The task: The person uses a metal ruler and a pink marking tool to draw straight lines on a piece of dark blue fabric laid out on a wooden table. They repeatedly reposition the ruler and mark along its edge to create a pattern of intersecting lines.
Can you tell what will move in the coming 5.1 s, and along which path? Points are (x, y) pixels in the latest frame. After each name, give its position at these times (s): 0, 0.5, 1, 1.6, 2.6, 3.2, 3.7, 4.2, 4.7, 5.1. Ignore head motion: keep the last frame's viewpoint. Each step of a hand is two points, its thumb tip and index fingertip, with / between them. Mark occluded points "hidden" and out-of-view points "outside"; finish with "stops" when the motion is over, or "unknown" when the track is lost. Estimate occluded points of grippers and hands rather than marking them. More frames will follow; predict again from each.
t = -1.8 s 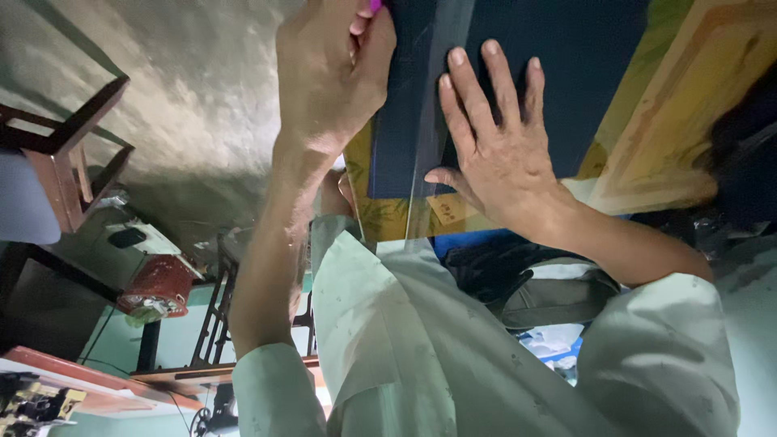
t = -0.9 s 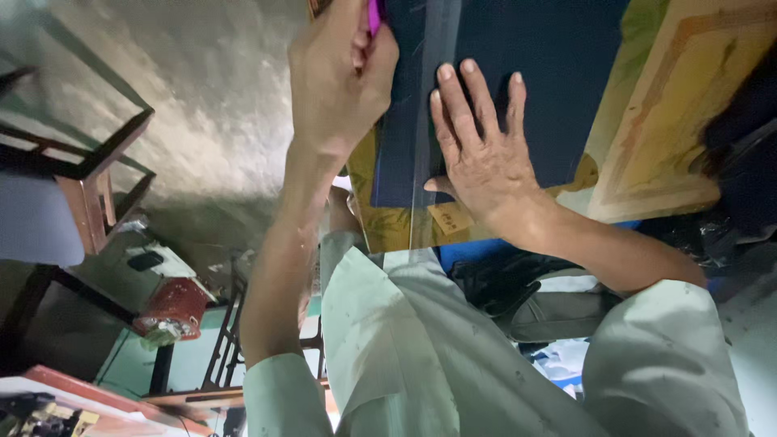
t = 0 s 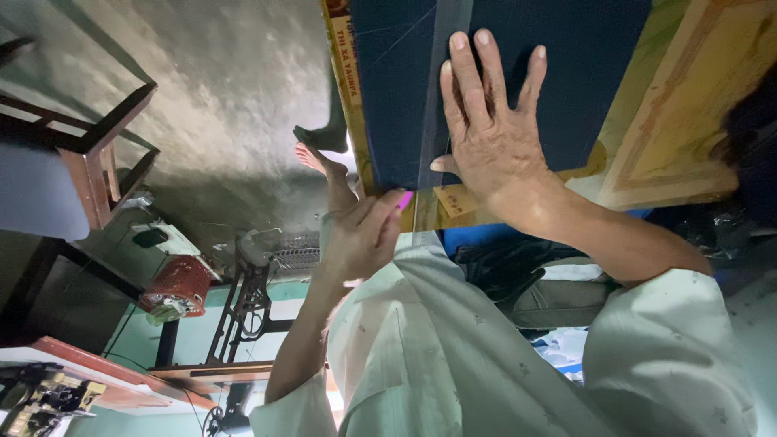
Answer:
pink tailor's chalk: (404, 200) (337, 187) (339, 173) (363, 158) (351, 114) (345, 114) (347, 109) (355, 111) (352, 116) (346, 108)
metal ruler: (439, 70) (430, 69) (422, 60) (432, 40) (415, 49) (411, 52) (414, 47) (423, 36) (415, 50) (407, 43)
left hand: (390, 212)/(397, 192) (328, 197)/(329, 182) (331, 184)/(331, 166) (358, 168)/(354, 161) (343, 124)/(344, 119) (339, 124)/(340, 121) (338, 122)/(337, 118) (348, 117)/(348, 113) (345, 127)/(343, 122) (339, 120)/(338, 114)
right hand: (431, 169)/(450, 66) (431, 177)/(441, 74) (429, 170)/(433, 66) (430, 166)/(439, 57) (425, 160)/(428, 48) (424, 162)/(422, 51) (426, 163)/(427, 49) (425, 161)/(430, 48) (429, 161)/(423, 49) (424, 156)/(417, 42)

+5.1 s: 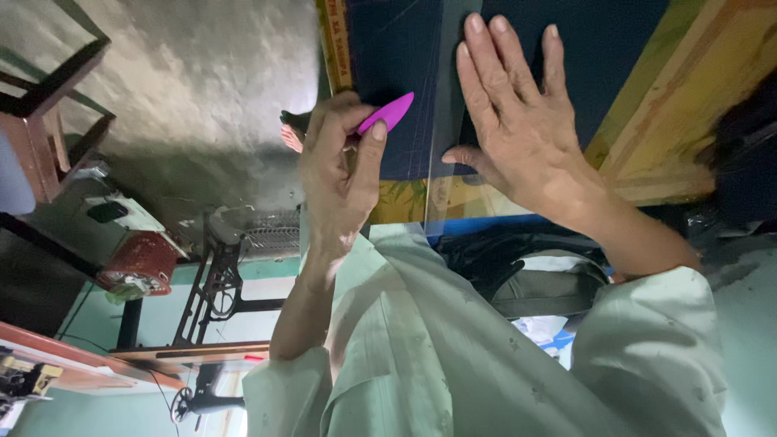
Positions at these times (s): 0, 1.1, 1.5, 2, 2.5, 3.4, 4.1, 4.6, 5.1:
pink tailor's chalk: (387, 114) outside hidden hidden hidden hidden (398, 18) (410, 133) (417, 204)
metal ruler: (449, 49) (447, 48) (448, 50) (447, 49) (446, 47) (445, 48) (445, 51) (432, 54) (436, 58)
left hand: (380, 127)/(376, 120) (298, 17)/outside outside/(333, 8) outside/(365, 26) outside/(361, 25) outside/(363, 23) (392, 31)/(400, 31) (405, 191)/(413, 176) (410, 211)/(417, 198)

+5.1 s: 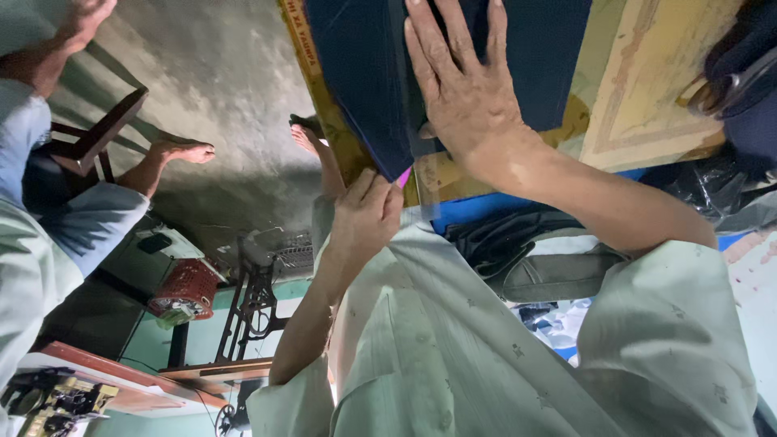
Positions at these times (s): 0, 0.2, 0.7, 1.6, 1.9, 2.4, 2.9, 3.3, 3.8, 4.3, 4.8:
pink tailor's chalk: (402, 178) (394, 188) (345, 169) (347, 146) (351, 134) (350, 125) (337, 115) (329, 107) (325, 102) (331, 101) (345, 67)
metal ruler: (396, 34) (405, 40) (426, 7) outside outside outside outside outside outside outside outside
left hand: (397, 187)/(400, 172) (380, 195)/(381, 175) (338, 178)/(337, 157) (346, 158)/(342, 153) (349, 148)/(346, 143) (350, 139)/(345, 131) (334, 131)/(328, 119) (326, 124)/(320, 111) (320, 121)/(318, 112) (324, 122)/(320, 112) (338, 86)/(335, 78)
right hand: (425, 134)/(419, 23) (430, 141)/(420, 25) (443, 131)/(438, 6) (447, 113)/outside (445, 111)/outside (443, 110)/outside (436, 110)/outside (435, 106)/outside (434, 105)/outside (437, 104)/outside (451, 116)/outside

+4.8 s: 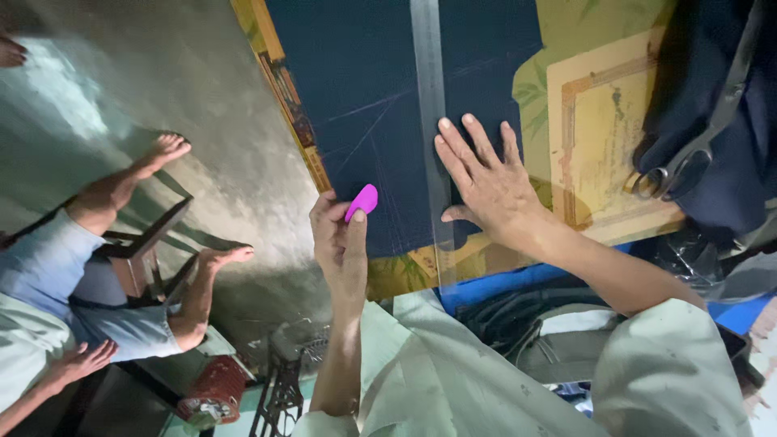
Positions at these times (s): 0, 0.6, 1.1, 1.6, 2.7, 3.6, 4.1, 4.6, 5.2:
pink tailor's chalk: (362, 202) (359, 182) (449, 166) (327, 115) (377, 99) (422, 245) (410, 204) (400, 186) (342, 206)
metal ruler: (432, 136) (430, 132) (415, 108) (430, 106) (434, 250) (442, 260) (422, 112) (417, 118) (417, 130)
dark blue fabric piece: (407, 95) (407, 96) (434, 78) (437, 101) (437, 142) (438, 141) (438, 119) (417, 98) (387, 100)
left hand: (358, 215)/(355, 208) (355, 194)/(350, 189) (433, 175)/(428, 165) (323, 128)/(300, 105) (383, 96)/(379, 102) (414, 256)/(416, 235) (403, 211)/(396, 207) (393, 196)/(390, 191) (337, 214)/(335, 211)
right hand: (448, 225)/(439, 139) (455, 227)/(438, 147) (450, 216)/(432, 153) (448, 228)/(439, 149) (440, 206)/(436, 131) (457, 178)/(441, 134) (450, 207)/(430, 130) (444, 209)/(425, 127) (446, 208)/(421, 130)

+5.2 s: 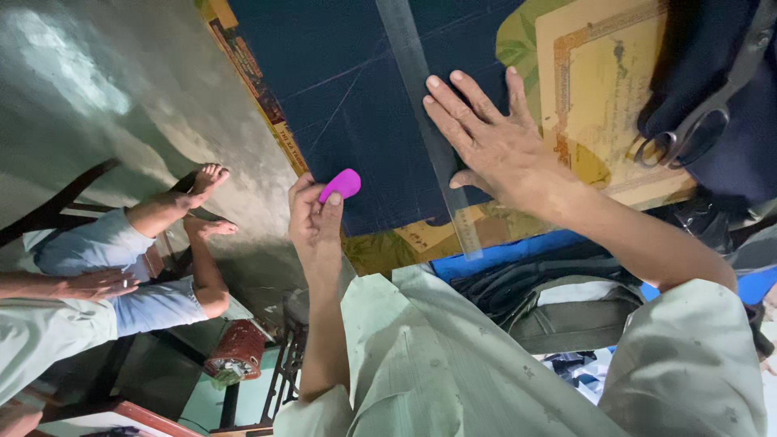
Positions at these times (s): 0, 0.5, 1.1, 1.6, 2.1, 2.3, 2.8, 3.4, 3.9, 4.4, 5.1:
pink tailor's chalk: (341, 186) (340, 176) (337, 173) (330, 172) (324, 167) (325, 169) (324, 166) (324, 163) (341, 164) (343, 167) (331, 158)
dark blue fabric piece: (388, 67) (378, 111) (378, 111) (378, 111) (378, 111) (378, 111) (378, 111) (378, 111) (378, 111) (378, 111) (391, 101)
left hand: (336, 196)/(334, 192) (334, 187)/(331, 182) (331, 183)/(328, 179) (324, 182)/(321, 179) (319, 178)/(315, 177) (321, 178)/(315, 176) (320, 177)/(316, 177) (318, 174)/(314, 175) (335, 174)/(332, 172) (339, 179)/(337, 175) (329, 170)/(322, 164)
right hand: (455, 186)/(428, 101) (454, 181)/(427, 95) (453, 183)/(428, 93) (452, 185)/(424, 97) (446, 181)/(423, 93) (441, 178)/(420, 93) (441, 181)/(421, 93) (440, 178)/(422, 89) (452, 178)/(432, 87) stops

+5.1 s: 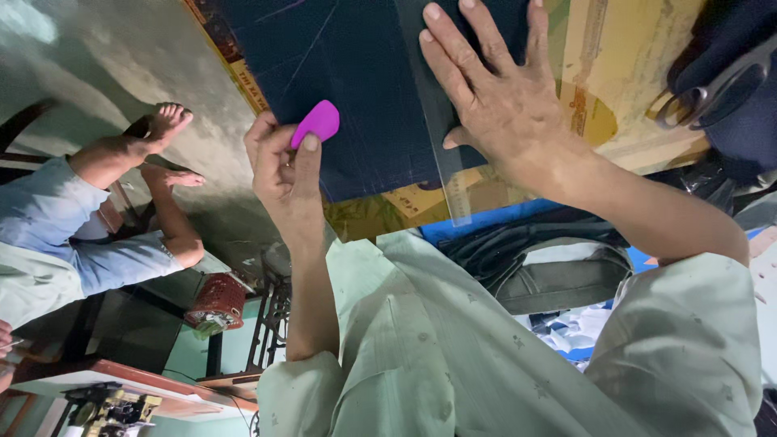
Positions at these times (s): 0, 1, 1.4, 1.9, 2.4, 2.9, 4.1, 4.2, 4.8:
pink tailor's chalk: (316, 124) (418, 110) (299, 78) outside (380, 97) (435, 169) (293, 126) (289, 113) (321, 37)
metal ruler: (419, 46) (417, 44) (470, 209) (472, 201) (474, 195) (475, 197) (476, 105) stops
dark blue fabric piece: (382, 55) (428, 50) (434, 41) (429, 38) (451, 43) (446, 51) outside outside outside
left hand: (314, 138)/(306, 132) (404, 125)/(397, 116) (294, 94)/(281, 76) outside outside/(335, 2) (430, 173)/(427, 153) (281, 134)/(274, 101) (277, 125)/(270, 90) (317, 39)/outside
right hand: (454, 144)/(430, 40) (465, 144)/(438, 60) (464, 131)/(434, 74) (480, 104)/(454, 59) (483, 104)/(463, 54) (481, 104)/(455, 46) (442, 167)/(480, 145) (441, 162)/(476, 157) (413, 176)/(410, 186)

